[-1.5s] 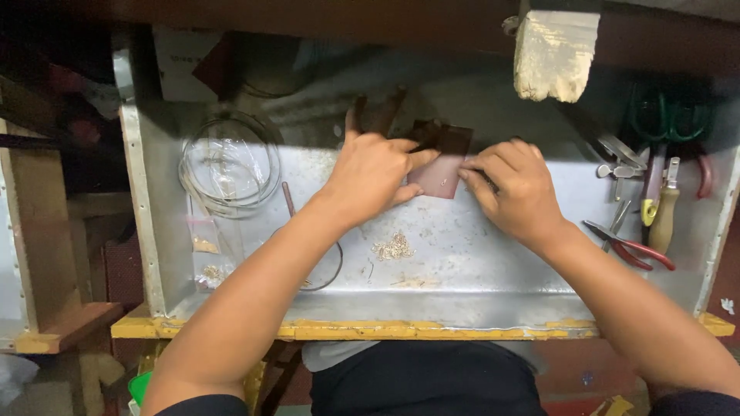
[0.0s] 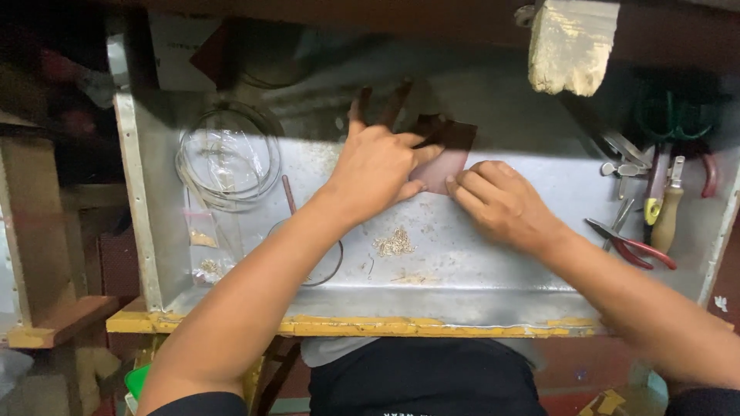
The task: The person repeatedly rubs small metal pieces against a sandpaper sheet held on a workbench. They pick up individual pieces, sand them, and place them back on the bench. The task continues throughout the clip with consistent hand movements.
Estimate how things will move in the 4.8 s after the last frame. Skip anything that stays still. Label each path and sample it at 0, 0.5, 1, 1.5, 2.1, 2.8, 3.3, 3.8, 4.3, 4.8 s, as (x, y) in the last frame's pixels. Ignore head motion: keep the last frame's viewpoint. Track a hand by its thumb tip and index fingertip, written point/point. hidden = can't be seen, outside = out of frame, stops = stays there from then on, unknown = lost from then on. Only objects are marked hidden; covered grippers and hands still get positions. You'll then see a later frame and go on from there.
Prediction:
right hand: (452, 196)/(461, 193) (445, 218)/(458, 206) (451, 224)/(457, 210) (456, 186)/(469, 191) (455, 197)/(460, 195) (454, 189)/(457, 187) (540, 188)/(522, 189) (545, 197)/(527, 183) (525, 220)/(535, 251) (421, 248)/(425, 247)

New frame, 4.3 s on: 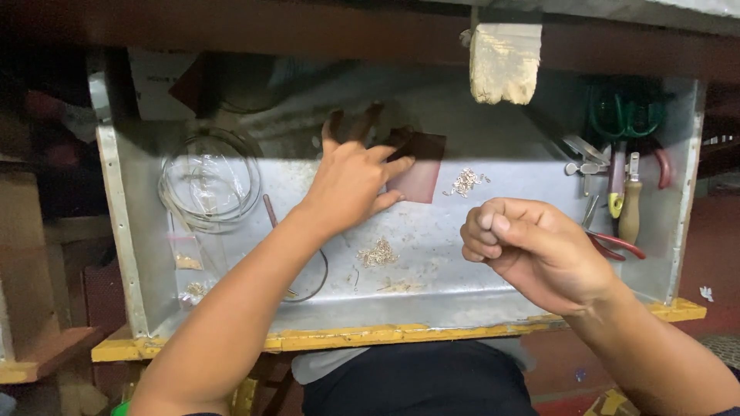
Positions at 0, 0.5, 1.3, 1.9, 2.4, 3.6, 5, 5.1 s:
small metal piece: hidden (399, 254) (423, 190) (414, 191) (412, 196) (436, 165) (415, 185) (413, 187)
right hand: (488, 219)/(500, 247) (402, 255)/(406, 254) (431, 208)/(434, 208) (417, 211)/(425, 207) (424, 231)/(423, 215) (441, 174)/(442, 171) (422, 194)/(426, 194) (420, 193)/(422, 197)

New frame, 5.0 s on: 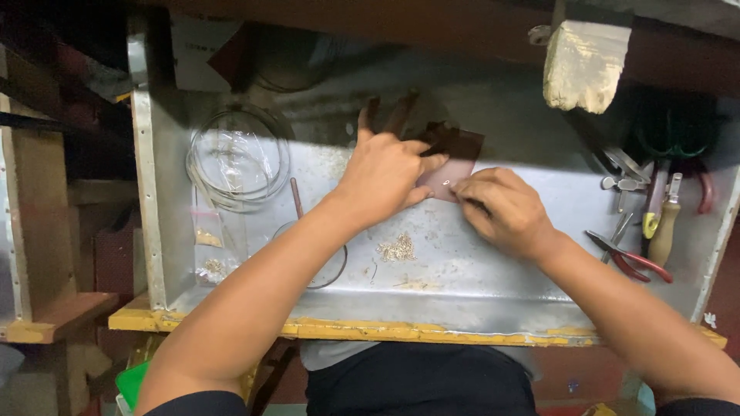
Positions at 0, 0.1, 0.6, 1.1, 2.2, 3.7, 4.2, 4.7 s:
small metal piece: hidden hidden hidden hidden hidden (412, 254) (451, 188) (444, 194)
right hand: (453, 193)/(457, 194) (452, 193)/(454, 196) (446, 211)/(452, 201) (460, 200)/(459, 191) (457, 211)/(454, 210) (414, 262)/(420, 260) (462, 189)/(460, 189) (444, 215)/(447, 207)

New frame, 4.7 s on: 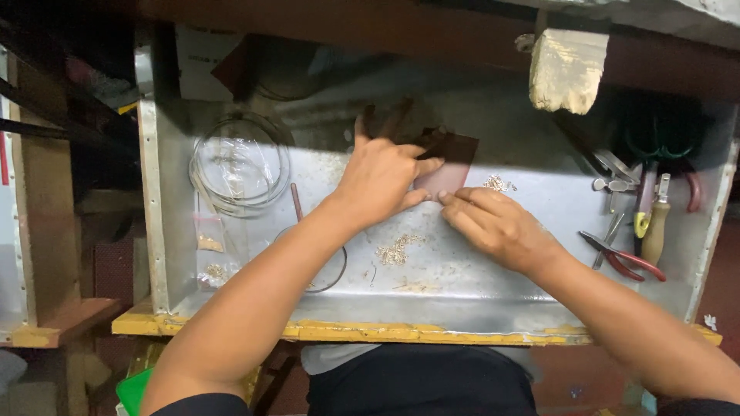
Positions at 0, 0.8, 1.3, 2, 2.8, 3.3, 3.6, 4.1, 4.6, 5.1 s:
small metal piece: (441, 196) (464, 169) (465, 166) (437, 200) (450, 181) (450, 184) (457, 174) (463, 168) (459, 173) (443, 201)
right hand: (441, 217)/(444, 209) (471, 182)/(469, 174) (473, 174)/(472, 171) (450, 226)/(448, 221) (461, 176)/(458, 177) (455, 195)/(454, 195) (465, 184)/(460, 181) (470, 178)/(464, 172) (465, 183)/(462, 180) (463, 205)/(461, 206)

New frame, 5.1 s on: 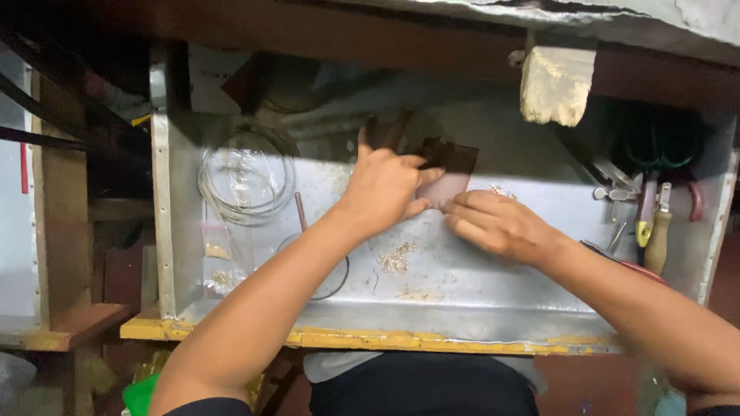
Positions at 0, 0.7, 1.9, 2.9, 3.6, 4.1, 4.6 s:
small metal piece: (444, 208) (471, 168) hidden hidden hidden hidden hidden
small metal piece: hidden hidden (420, 245) (450, 198) (457, 183) (461, 179) (434, 212)
right hand: (463, 212)/(461, 213) (479, 167)/(472, 169) (425, 245)/(424, 248) (455, 206)/(457, 213) (463, 208)/(464, 200) (474, 196)/(470, 196) (436, 220)/(433, 219)

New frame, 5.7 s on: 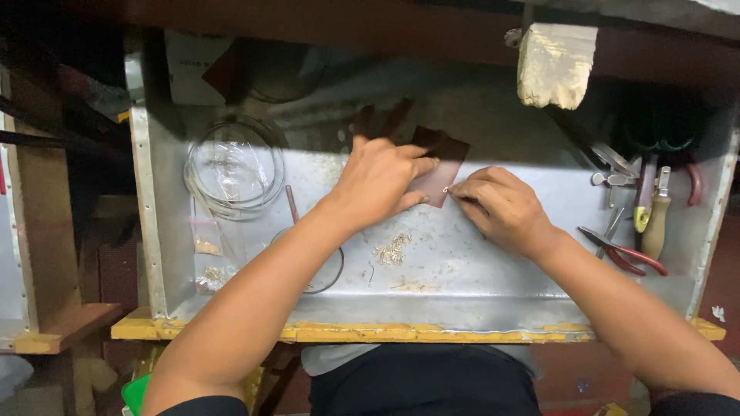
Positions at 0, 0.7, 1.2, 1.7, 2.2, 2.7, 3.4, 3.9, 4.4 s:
small metal piece: (446, 190) (444, 189) (446, 193) (436, 202) (448, 192) (444, 189) (454, 174) (458, 177) (445, 196)
right hand: (452, 194)/(456, 192) (446, 204)/(450, 200) (449, 205)/(450, 203) (440, 206)/(438, 202) (447, 201)/(448, 202) (448, 216)/(451, 203) (458, 197)/(460, 185) (462, 203)/(460, 192) (447, 200)/(449, 198)

